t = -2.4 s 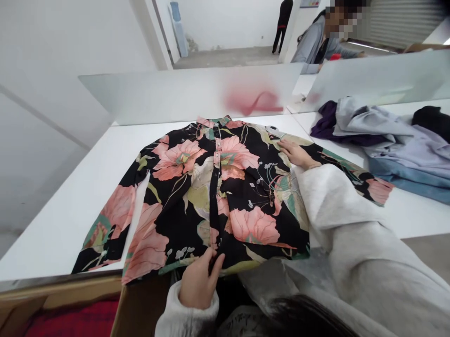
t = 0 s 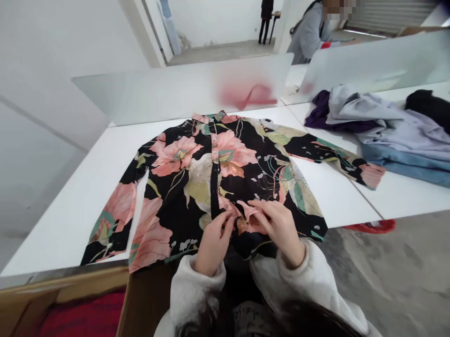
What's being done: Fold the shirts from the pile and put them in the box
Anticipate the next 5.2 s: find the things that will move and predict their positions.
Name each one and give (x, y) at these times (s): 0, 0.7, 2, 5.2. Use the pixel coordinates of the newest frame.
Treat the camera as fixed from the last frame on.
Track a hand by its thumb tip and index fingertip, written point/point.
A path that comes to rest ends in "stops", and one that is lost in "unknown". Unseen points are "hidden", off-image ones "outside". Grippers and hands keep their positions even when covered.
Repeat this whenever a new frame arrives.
left hand: (234, 219)/(238, 213) (215, 229)/(215, 216) (211, 248)/(215, 234) (212, 200)/(215, 195)
right hand: (253, 211)/(243, 203) (233, 232)/(221, 224) (241, 246)/(231, 232) (219, 165)/(211, 169)

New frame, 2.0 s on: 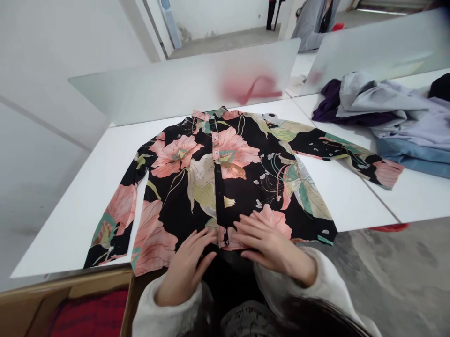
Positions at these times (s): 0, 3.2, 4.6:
left hand: (211, 253)/(215, 238) (210, 205)/(215, 199) (162, 169)/(162, 164)
right hand: (243, 251)/(232, 236) (219, 165)/(210, 169) (245, 191)/(241, 179)

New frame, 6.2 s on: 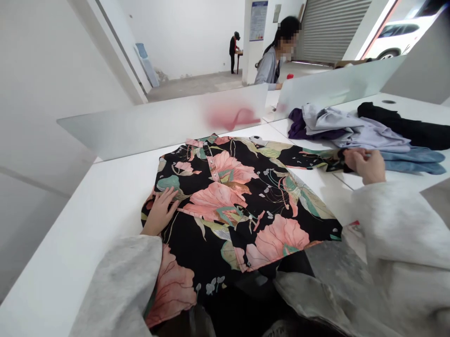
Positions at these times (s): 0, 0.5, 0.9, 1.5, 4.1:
left hand: (177, 202)/(178, 192) (180, 205)/(183, 196) (185, 208)/(191, 197) (191, 213)/(195, 203) unknown
right hand: (349, 155)/(356, 152) (250, 205)/(234, 198) (261, 173)/(255, 166) (262, 174)/(258, 165) (348, 236)/(338, 229)

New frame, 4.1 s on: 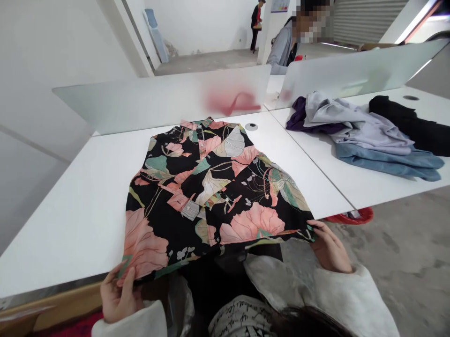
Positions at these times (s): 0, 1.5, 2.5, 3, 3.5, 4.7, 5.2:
black floral shirt: (207, 184) (207, 187) (220, 210) (211, 171) (210, 170) (215, 166) (215, 166)
right hand: (314, 229)/(308, 222) (301, 232)/(281, 224) (344, 274)/(331, 263) (275, 134)/(273, 129) (240, 165)/(237, 157) unknown

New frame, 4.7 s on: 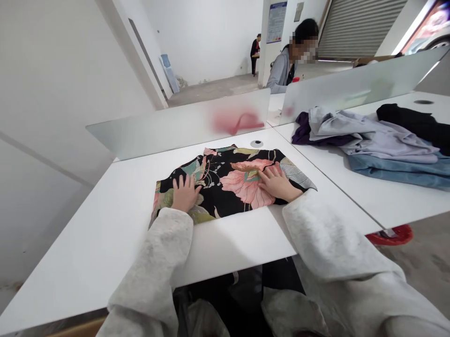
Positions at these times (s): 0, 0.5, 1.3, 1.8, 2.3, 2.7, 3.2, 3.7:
left hand: (201, 186)/(196, 176) (229, 184)/(227, 175) (193, 174)/(187, 165) (227, 180)/(231, 172) (212, 175)/(212, 168) (177, 177)/(170, 173) (192, 173)/(187, 167) (282, 222)/(285, 207)

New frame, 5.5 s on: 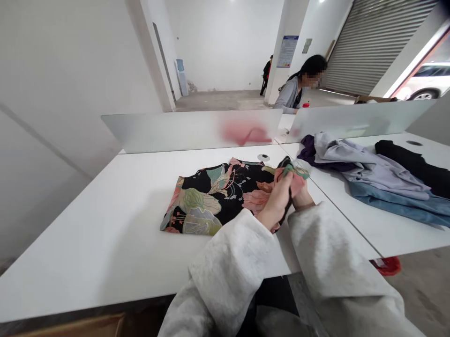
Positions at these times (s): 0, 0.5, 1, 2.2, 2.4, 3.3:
black floral shirt: hidden (215, 199) (213, 202) (228, 204) (229, 204) (235, 200)

